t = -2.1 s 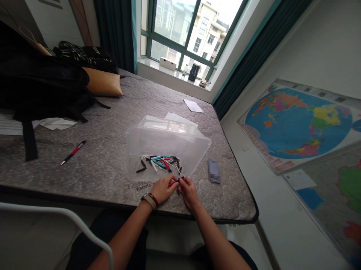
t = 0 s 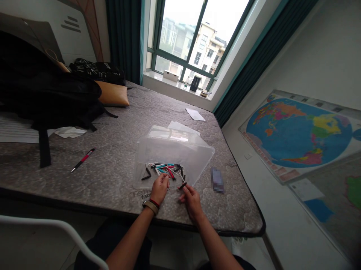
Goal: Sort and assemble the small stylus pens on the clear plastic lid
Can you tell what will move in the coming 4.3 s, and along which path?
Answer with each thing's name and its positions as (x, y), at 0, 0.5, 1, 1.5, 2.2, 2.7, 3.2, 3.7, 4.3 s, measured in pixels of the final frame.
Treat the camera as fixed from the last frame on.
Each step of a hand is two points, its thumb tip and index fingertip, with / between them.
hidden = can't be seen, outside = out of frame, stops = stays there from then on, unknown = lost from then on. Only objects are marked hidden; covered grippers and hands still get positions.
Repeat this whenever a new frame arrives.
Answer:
red pen barrel: (166, 177) (173, 184) (176, 191) (177, 191) (178, 192) (175, 186) (174, 183) (176, 190) (179, 191)
thin white pen refill: hidden (178, 183) (182, 190) (165, 172) (182, 188) (191, 196) (170, 172) hidden hidden
left hand: (169, 176)/(170, 179) (178, 183)/(177, 189) (181, 191)/(178, 198) (165, 172)/(167, 177) (183, 193)/(186, 188) (176, 191)/(179, 186) (178, 186)/(178, 185) (175, 180)/(175, 179) (177, 187)/(180, 185)
right hand: (185, 188)/(183, 188) (184, 188)/(182, 191) (188, 187)/(187, 192) (184, 189)/(183, 185) (184, 189)/(181, 193) (197, 194)/(196, 196) (183, 175)/(185, 172) (177, 198)/(177, 196) (188, 193)/(187, 192)

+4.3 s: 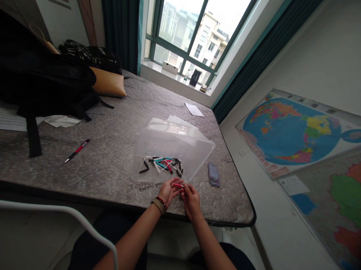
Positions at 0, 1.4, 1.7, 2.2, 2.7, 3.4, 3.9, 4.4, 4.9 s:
red and black pen: (77, 151) (77, 151) (77, 151) (77, 151) (77, 151) (77, 151) (80, 149) (74, 180) (170, 197)
red pen barrel: (177, 184) (175, 184) (177, 184) (171, 177) (173, 163) hidden hidden hidden hidden
left hand: (175, 180)/(179, 179) (175, 176)/(180, 176) (175, 179)/(179, 178) (172, 181)/(172, 174) (168, 168)/(175, 162) (113, 182)/(116, 176) (84, 161)/(80, 162) (69, 196)/(63, 199) (167, 198)/(158, 202)
right hand: (186, 186)/(185, 185) (176, 187)/(173, 186) (179, 177)/(175, 173) (186, 190)/(183, 190) (186, 192)/(184, 191) (188, 194)/(185, 191) (187, 193)/(185, 191) (189, 193)/(186, 192) (191, 187)/(185, 195)

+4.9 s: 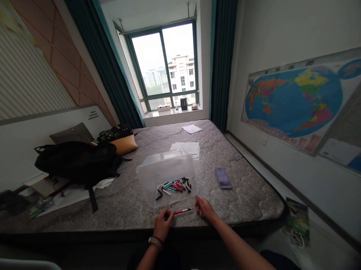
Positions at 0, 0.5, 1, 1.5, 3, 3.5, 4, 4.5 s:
red and black pen: (181, 211) (182, 210) (185, 209) (184, 208) (183, 208) (182, 209) (173, 200) (172, 208)
left hand: (174, 212)/(171, 218) (177, 211)/(174, 215) (176, 210)/(175, 211) (176, 213)/(175, 211) (173, 206)/(172, 219) (172, 204)/(171, 215) (168, 204)/(168, 209) (166, 206)/(167, 204)
right hand: (196, 197)/(196, 207) (192, 203)/(194, 213) (193, 202)/(195, 211) (193, 203)/(196, 211) (193, 206)/(195, 211) (192, 206)/(194, 209) (190, 192)/(191, 199) (190, 211)/(191, 214)

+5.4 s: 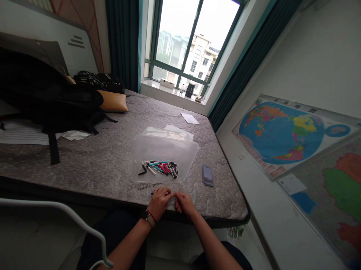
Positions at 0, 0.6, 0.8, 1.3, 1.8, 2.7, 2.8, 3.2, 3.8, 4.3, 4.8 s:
left hand: (167, 197)/(177, 194) (170, 200)/(174, 198) (170, 201)/(171, 198) (167, 202)/(167, 200) (163, 195)/(163, 201) (165, 193)/(166, 194) (167, 194)/(166, 192) (166, 192)/(167, 196) (164, 190)/(165, 196) (167, 192)/(162, 201) (168, 193)/(165, 201)
right hand: (177, 191)/(176, 201) (176, 192)/(174, 201) (176, 192)/(175, 200) (177, 192)/(176, 201) (180, 190)/(179, 200) (166, 184)/(170, 193) (166, 183)/(170, 193) (165, 183)/(170, 189) (164, 186)/(168, 186) (167, 188)/(168, 186) (166, 187)/(165, 189)

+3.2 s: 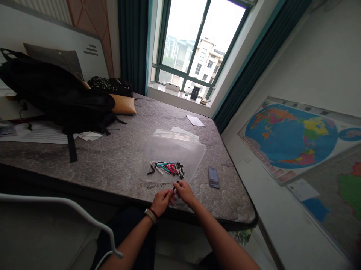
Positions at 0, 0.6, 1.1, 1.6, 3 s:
right hand: (173, 183)/(177, 190) (173, 186)/(176, 187) (175, 188)/(176, 186) (174, 187)/(174, 189) (177, 179)/(177, 180)

